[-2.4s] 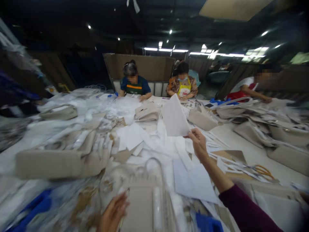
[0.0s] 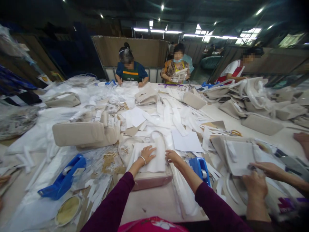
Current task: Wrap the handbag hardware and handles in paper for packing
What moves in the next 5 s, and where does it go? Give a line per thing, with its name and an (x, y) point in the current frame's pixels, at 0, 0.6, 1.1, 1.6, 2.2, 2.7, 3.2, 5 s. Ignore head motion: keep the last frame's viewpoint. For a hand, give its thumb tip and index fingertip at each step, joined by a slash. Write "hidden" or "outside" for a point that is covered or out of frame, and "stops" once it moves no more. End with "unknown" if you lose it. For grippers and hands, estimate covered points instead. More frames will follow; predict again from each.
beige handbag with straps: (151, 168) (151, 166) (150, 167) (149, 166) (151, 169) (153, 177) (154, 179) (152, 168)
left hand: (155, 156)/(156, 149) (155, 154)/(155, 148) (160, 168)/(162, 164) (165, 168)/(164, 168) (156, 172)/(160, 167) (158, 153)/(156, 144) (159, 158)/(157, 146) unknown

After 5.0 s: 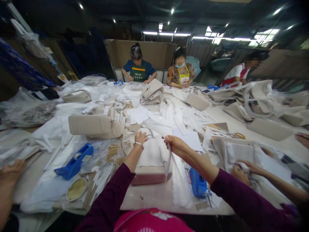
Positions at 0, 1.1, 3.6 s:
beige handbag with straps: (151, 162) (159, 162) (167, 146)
right hand: (164, 138)/(165, 141) (158, 147)/(158, 151) (161, 145)/(164, 149)

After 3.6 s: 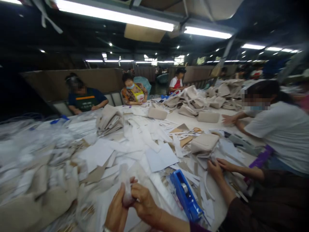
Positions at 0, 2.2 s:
beige handbag with straps: (135, 200) (123, 225)
left hand: (127, 184)/(134, 182) (119, 182)/(123, 187)
right hand: (127, 204)/(133, 207) (120, 206)/(118, 205)

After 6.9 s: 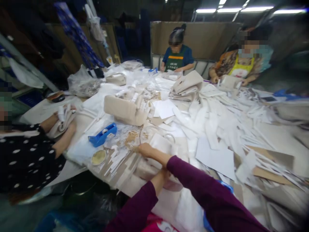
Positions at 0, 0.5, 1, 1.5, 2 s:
beige handbag with straps: hidden (163, 150) (163, 161) (169, 164) (167, 163)
narrow paper strip: (135, 149) (154, 143) (172, 137) (188, 163) (180, 158)

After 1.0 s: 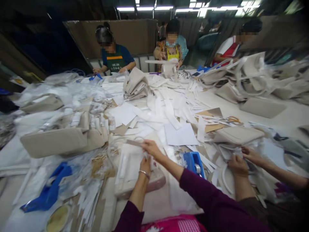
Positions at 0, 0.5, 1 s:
beige handbag with straps: (138, 171) (144, 171) (143, 170)
narrow paper strip: (135, 143) (162, 156) (153, 156)
right hand: (140, 148)/(140, 149) (167, 155)/(170, 154) (156, 155)/(159, 155)

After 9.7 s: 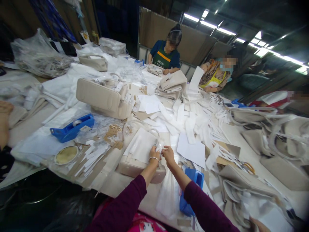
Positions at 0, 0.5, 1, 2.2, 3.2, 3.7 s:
narrow paper strip: (160, 148) (161, 145) (154, 145) (154, 145) hidden hidden
right hand: (162, 151)/(163, 146) (160, 149)/(162, 147) (163, 149)/(164, 147) (115, 141)/(114, 136) (158, 145)/(153, 144) (150, 129)/(146, 128)

